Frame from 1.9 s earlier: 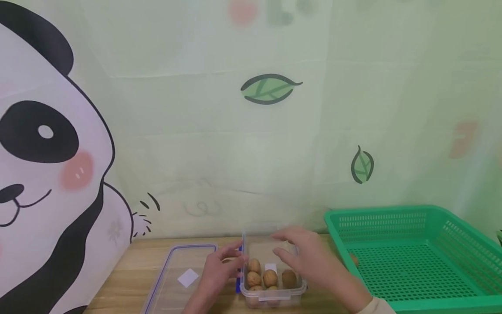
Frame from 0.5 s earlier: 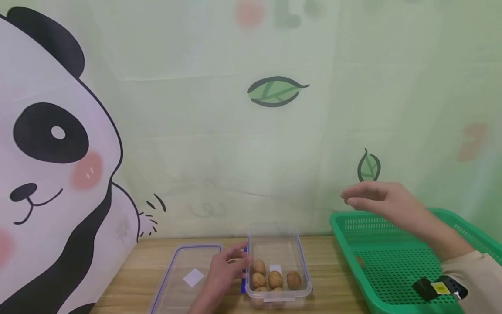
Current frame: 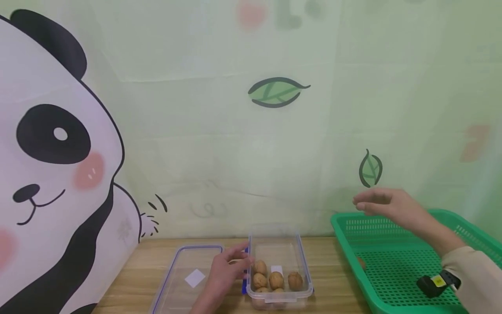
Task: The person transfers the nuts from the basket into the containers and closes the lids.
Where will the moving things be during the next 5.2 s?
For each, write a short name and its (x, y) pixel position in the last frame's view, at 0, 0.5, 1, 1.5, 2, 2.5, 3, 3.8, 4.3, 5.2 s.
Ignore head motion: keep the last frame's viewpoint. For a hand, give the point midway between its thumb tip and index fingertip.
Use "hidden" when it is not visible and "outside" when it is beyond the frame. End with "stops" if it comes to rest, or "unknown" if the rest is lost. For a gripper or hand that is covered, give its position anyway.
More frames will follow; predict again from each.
walnut: (362, 263) (362, 263) (362, 263) (362, 263) (362, 262) (362, 261) (363, 257) (356, 216) (330, 209) (285, 229)
right hand: (345, 198) (344, 212) (348, 230) (347, 249) (348, 253) (350, 251) (350, 246) (341, 209) (320, 202) (279, 221)

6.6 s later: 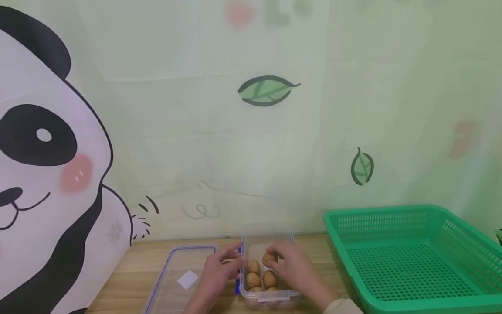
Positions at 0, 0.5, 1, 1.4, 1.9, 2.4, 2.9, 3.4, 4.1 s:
left hand: (242, 243) (242, 242) (242, 242) (242, 242) (234, 235) (217, 227) (183, 234) (167, 247) (164, 267)
right hand: (261, 252) (261, 255) (263, 252) (262, 246) (261, 243) (246, 237) (207, 246) (200, 260) (205, 267)

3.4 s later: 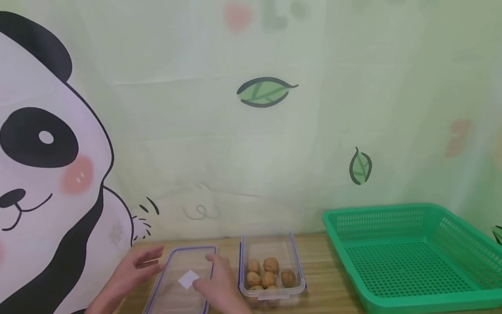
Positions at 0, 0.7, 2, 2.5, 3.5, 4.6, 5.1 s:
clear plastic lid with blue rim: (186, 282) (183, 286) (186, 261) (210, 250) (265, 233) (265, 216) (263, 208)
left hand: (168, 248) (165, 268) (165, 240) (184, 232) (235, 216) (235, 210) (236, 210)
right hand: (201, 260) (206, 267) (213, 239) (235, 229) (285, 211) (283, 210) (285, 206)

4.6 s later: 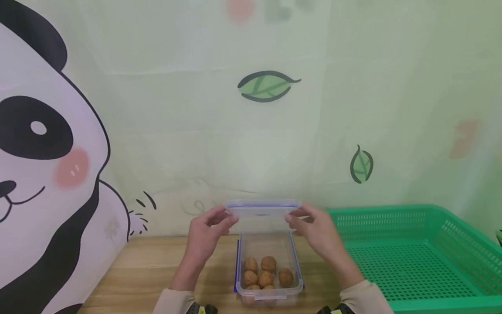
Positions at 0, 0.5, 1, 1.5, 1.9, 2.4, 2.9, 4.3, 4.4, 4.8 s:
clear plastic lid with blue rim: (263, 215) (261, 207) (265, 218) (267, 231) (269, 241) (268, 248) (269, 252) (264, 254) stops
left hand: (233, 208) (233, 208) (236, 209) (239, 221) (241, 232) (241, 235) (242, 243) (234, 239) (233, 238) (237, 240)
right hand: (282, 209) (284, 205) (285, 206) (287, 216) (287, 227) (285, 238) stops

